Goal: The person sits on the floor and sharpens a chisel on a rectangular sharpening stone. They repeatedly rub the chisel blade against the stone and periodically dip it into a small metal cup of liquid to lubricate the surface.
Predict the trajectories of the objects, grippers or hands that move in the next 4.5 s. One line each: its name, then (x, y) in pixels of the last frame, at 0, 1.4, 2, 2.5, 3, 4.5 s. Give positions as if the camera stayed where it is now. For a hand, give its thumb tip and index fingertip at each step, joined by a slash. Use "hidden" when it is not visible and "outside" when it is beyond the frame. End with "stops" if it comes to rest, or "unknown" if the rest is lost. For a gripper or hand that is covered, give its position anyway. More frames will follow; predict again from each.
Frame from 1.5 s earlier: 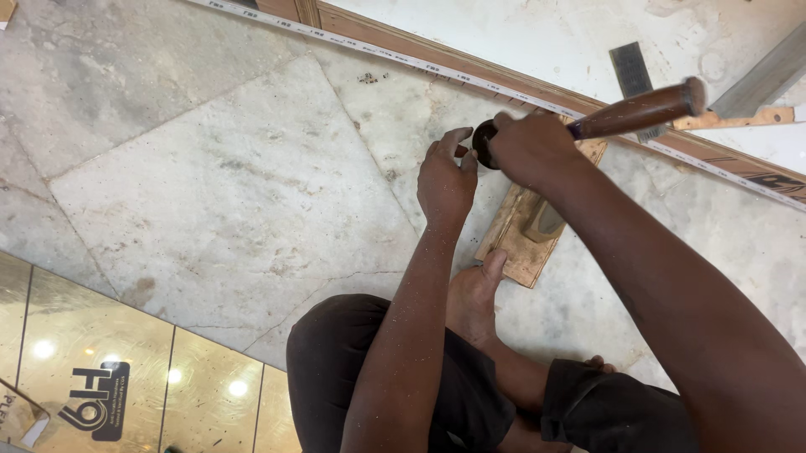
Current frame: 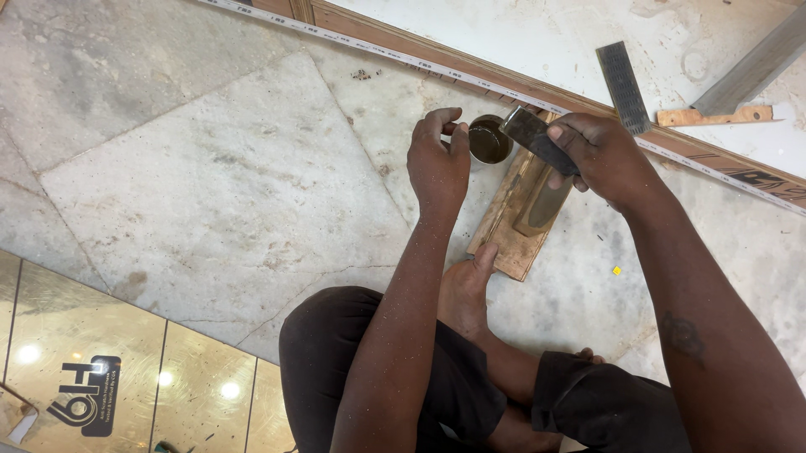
wooden-handled chisel: (592, 174) (614, 175) (581, 187) (576, 183) (607, 161) (589, 185)
left hand: (462, 127)/(457, 114) (464, 131)/(460, 117) (499, 169)/(512, 111) (494, 167)/(504, 118) (474, 161)/(471, 156) (467, 153)/(469, 149)
right hand: (549, 127)/(542, 147) (527, 133)/(537, 144) (539, 139)/(537, 146) (551, 134)/(544, 143) (518, 135)/(527, 137) (539, 141)/(550, 137)

